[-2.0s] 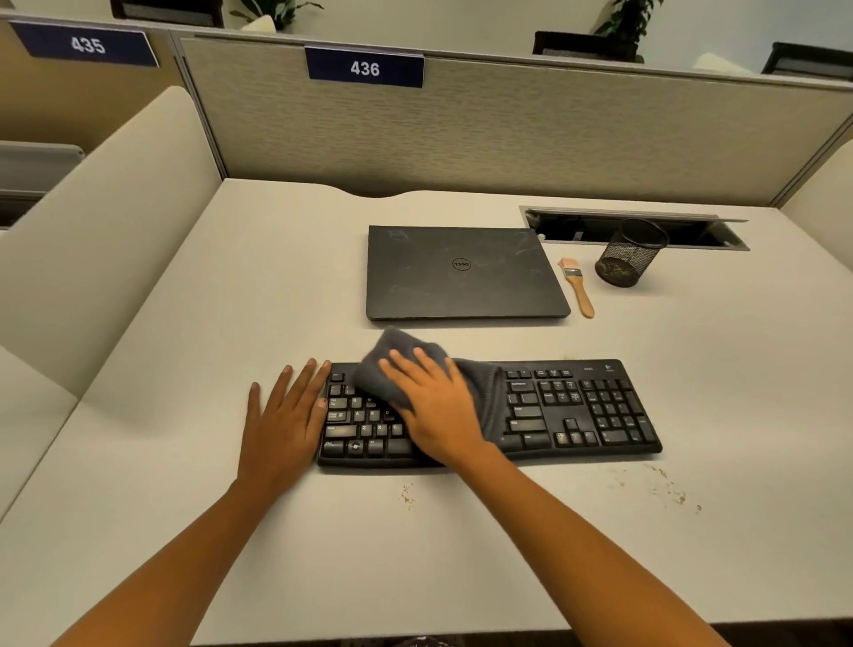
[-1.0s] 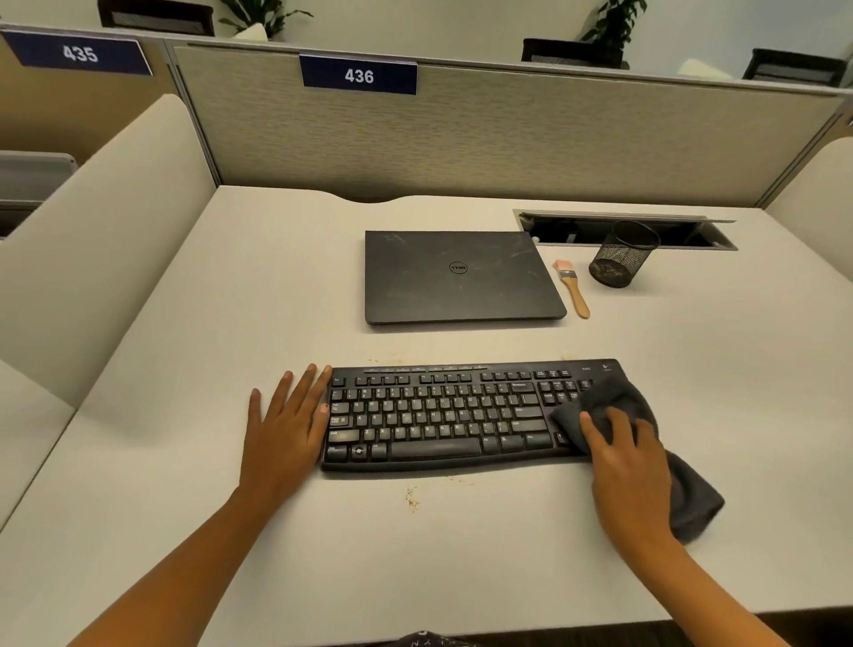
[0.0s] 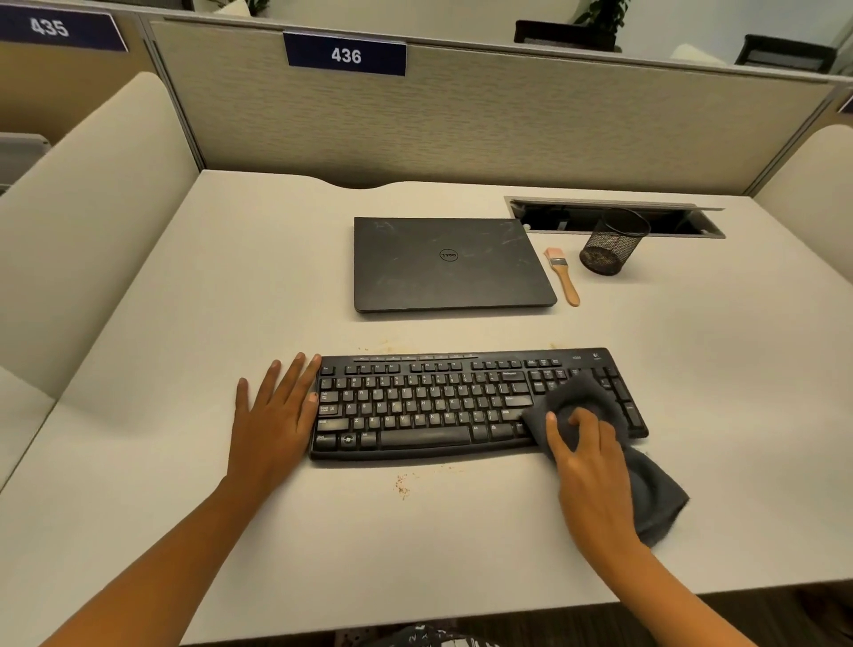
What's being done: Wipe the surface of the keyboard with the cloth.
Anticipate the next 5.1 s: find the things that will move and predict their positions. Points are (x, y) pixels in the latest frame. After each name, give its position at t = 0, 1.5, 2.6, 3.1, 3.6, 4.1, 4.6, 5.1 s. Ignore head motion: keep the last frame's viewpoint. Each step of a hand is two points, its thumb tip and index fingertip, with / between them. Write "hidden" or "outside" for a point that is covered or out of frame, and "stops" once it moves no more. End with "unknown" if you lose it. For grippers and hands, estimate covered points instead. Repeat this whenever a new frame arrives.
dark gray cloth: (608, 451) (406, 384) (393, 402) (600, 426) (432, 398) (626, 372) (507, 399) (506, 436)
right hand: (587, 475)/(571, 422) (398, 410)/(355, 374) (373, 433)/(340, 402) (595, 437)/(553, 416) (407, 412)/(372, 382) (603, 373)/(581, 351) (454, 411)/(447, 373) (491, 452)/(462, 451)

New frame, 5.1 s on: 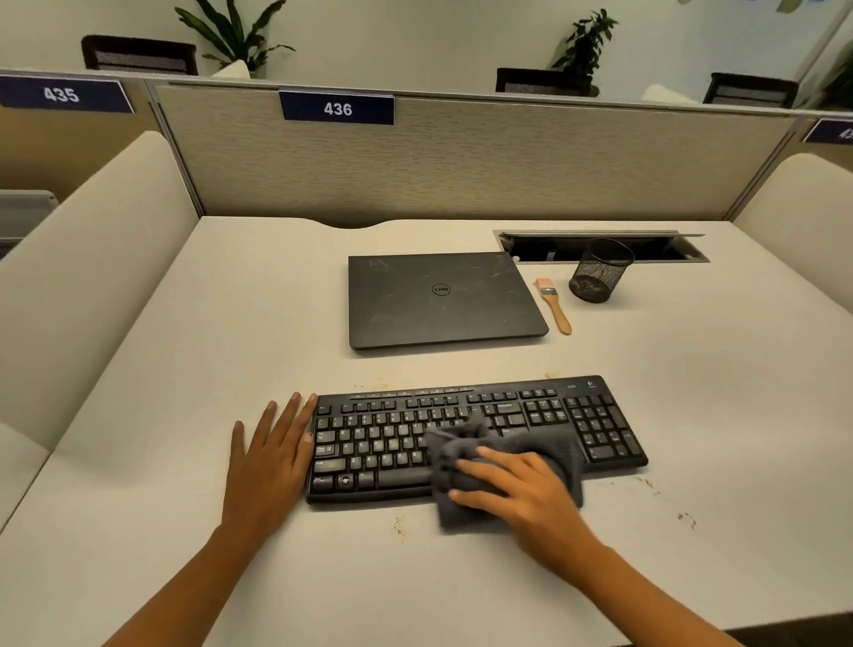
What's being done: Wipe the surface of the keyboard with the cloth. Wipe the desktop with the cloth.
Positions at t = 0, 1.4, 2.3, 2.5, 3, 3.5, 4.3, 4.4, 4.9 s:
dark gray cloth: (504, 471) (726, 477) (557, 442) (549, 485) (733, 499) (577, 516) (614, 525) (629, 520) (637, 518)
black keyboard: (475, 438) (471, 433) (461, 382) (459, 381) (456, 391) (454, 400) (442, 415) (444, 415) (449, 411)
left hand: (304, 435)/(307, 397) (524, 488)/(511, 382) (500, 430)/(478, 329) (498, 429)/(477, 329) (497, 439)/(478, 336) (499, 449)/(483, 349) (492, 458)/(481, 367) (495, 459)/(483, 366) (350, 428)/(285, 408)
right hand: (489, 489)/(460, 488) (671, 449)/(692, 415) (514, 433)/(490, 417) (560, 485)/(508, 460) (686, 468)/(697, 436) (582, 497)/(573, 442) (593, 518)/(580, 460) (604, 516)/(594, 458) (597, 517)/(595, 455)

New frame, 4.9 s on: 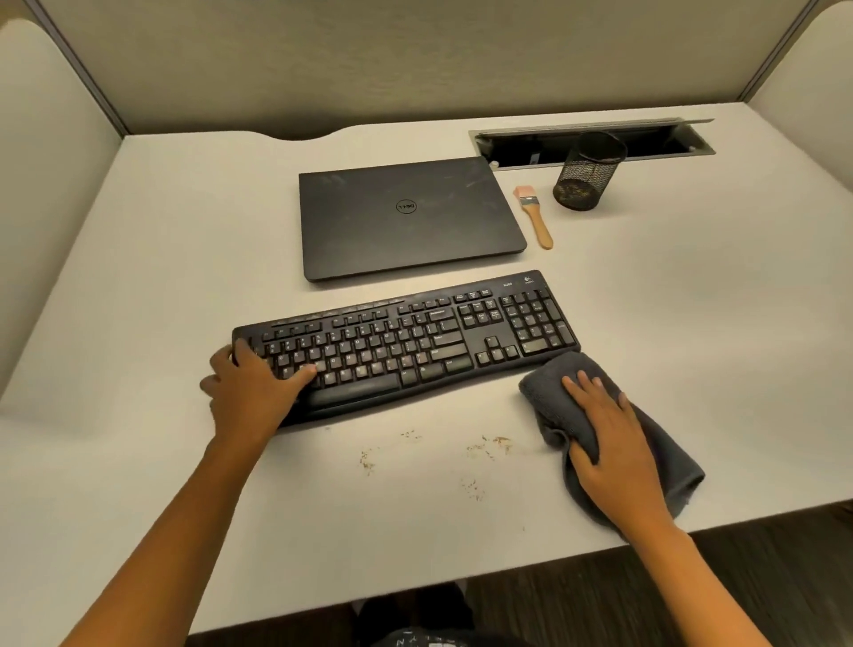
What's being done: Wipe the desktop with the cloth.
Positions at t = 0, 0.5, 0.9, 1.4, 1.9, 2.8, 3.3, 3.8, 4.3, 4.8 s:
dark gray cloth: (608, 438) (536, 455) (471, 451) (388, 405) (268, 350) (506, 453) (446, 445) (335, 463) (309, 454) (190, 257)
black keyboard: (411, 343) (412, 341) (406, 314) (410, 292) (425, 279) (416, 319) (416, 324) (426, 322) stops
left hand: (308, 367)/(237, 351) (270, 379)/(252, 388) (255, 329)/(235, 332) (249, 273)/(210, 277) (256, 248)/(215, 249) (258, 344)/(240, 346) (235, 347)/(228, 334) (121, 410)/(113, 389) (44, 500)/(37, 465) (39, 501)/(31, 457)
right hand: (568, 438)/(568, 378) (501, 457)/(496, 398) (452, 435)/(452, 380) (365, 385)/(371, 342) (259, 356)/(223, 325) (461, 449)/(485, 400) (429, 454)/(427, 393) (368, 448)/(365, 396) (312, 472)/(288, 414) (219, 279)/(184, 233)

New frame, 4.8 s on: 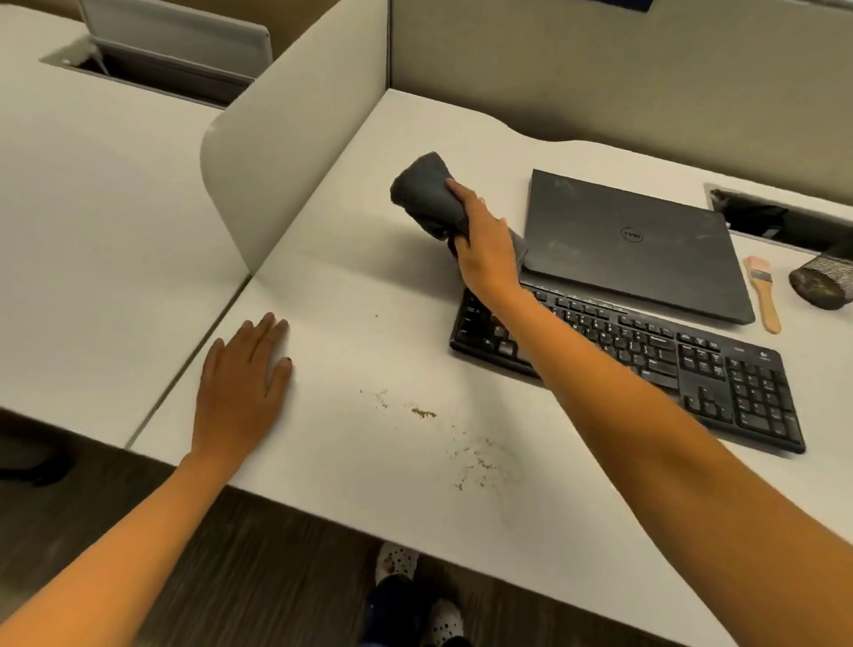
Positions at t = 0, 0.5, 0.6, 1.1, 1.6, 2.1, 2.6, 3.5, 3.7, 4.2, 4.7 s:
dark gray cloth: (450, 211) (354, 339) (374, 281) (367, 272) (500, 193) (435, 144) (358, 185) (343, 454) (410, 344) (366, 425) (503, 383)
left hand: (282, 361)/(277, 323) (272, 358)/(271, 320) (275, 343)/(271, 307) (308, 257)/(310, 228) (337, 269)/(324, 242) (338, 271)/(327, 241) (335, 262)/(324, 231) (313, 303)/(309, 277) (305, 311)/(306, 286) (283, 329)/(300, 302) (311, 377)/(308, 333)
right hand: (464, 238)/(456, 188) (363, 356)/(328, 318) (405, 282)/(380, 234) (362, 287)/(341, 264) (491, 190)/(513, 165) (426, 144)/(436, 118) (354, 200)/(334, 169) (369, 454)/(300, 452) (429, 363)/(390, 319) (398, 439)/(333, 443) (529, 397)/(468, 369)

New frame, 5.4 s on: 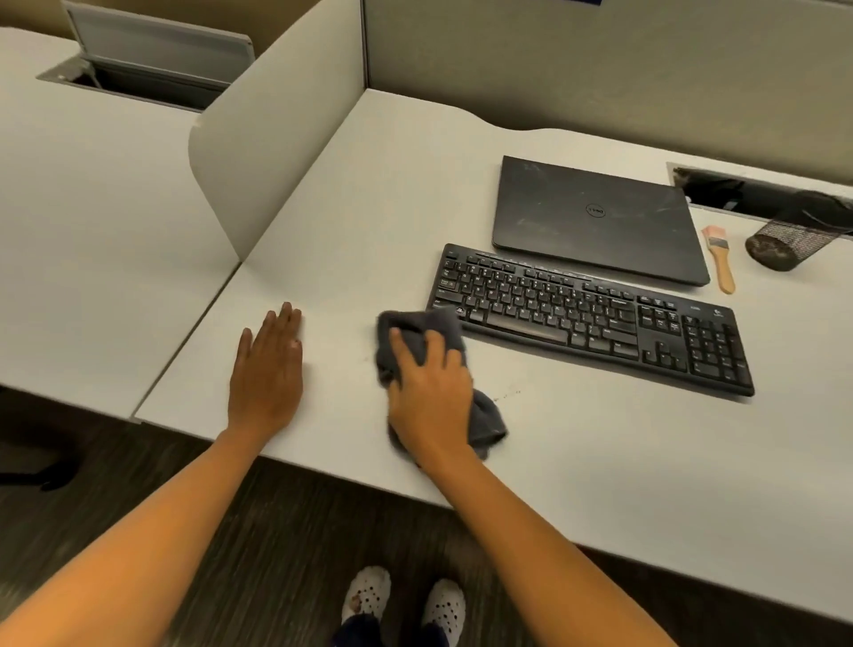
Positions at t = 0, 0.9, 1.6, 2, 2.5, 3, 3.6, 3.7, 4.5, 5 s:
dark gray cloth: (433, 380) (563, 444) (491, 398) (710, 470) (557, 433) (537, 446) (577, 382) (658, 407) (543, 456) (793, 527)
black keyboard: (589, 316) (589, 316) (589, 316) (589, 316) (589, 316) (578, 312) (611, 296) (610, 296) (587, 312) (585, 317)
left hand: (291, 345)/(289, 308) (294, 346)/(290, 312) (292, 347)/(290, 313) (302, 351)/(294, 316) (437, 338)/(455, 305) (459, 341)/(477, 296) (507, 293)/(507, 271) (508, 298)/(506, 272) (501, 327)/(498, 292) (498, 383)/(483, 336)
right hand: (407, 390)/(413, 343) (524, 425)/(547, 380) (464, 395)/(483, 350) (674, 438)/(710, 407) (522, 421)/(536, 377) (497, 439)/(500, 385) (558, 363)/(565, 354) (626, 379)/(637, 368) (512, 452)/(521, 397) (745, 508)/(786, 460)

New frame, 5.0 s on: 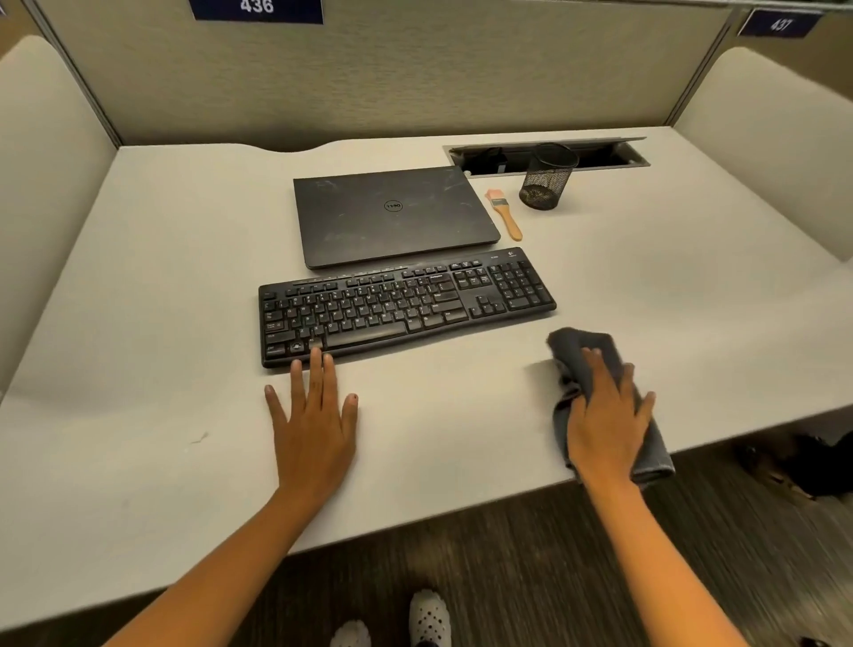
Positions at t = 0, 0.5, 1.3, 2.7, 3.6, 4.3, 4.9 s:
dark gray cloth: (605, 404) (574, 381) (670, 422) (617, 380) (645, 300) (623, 269) (714, 314)
left hand: (349, 397)/(323, 359) (427, 414)/(415, 369) (437, 408)/(426, 366) (448, 397)/(434, 361) (545, 357)/(546, 321) stops
right hand: (574, 407)/(585, 357) (541, 372)/(557, 336) (638, 417)/(666, 383) (582, 372)/(600, 338) (601, 291)/(620, 266) (597, 265)/(611, 240) (685, 302)/(714, 281)

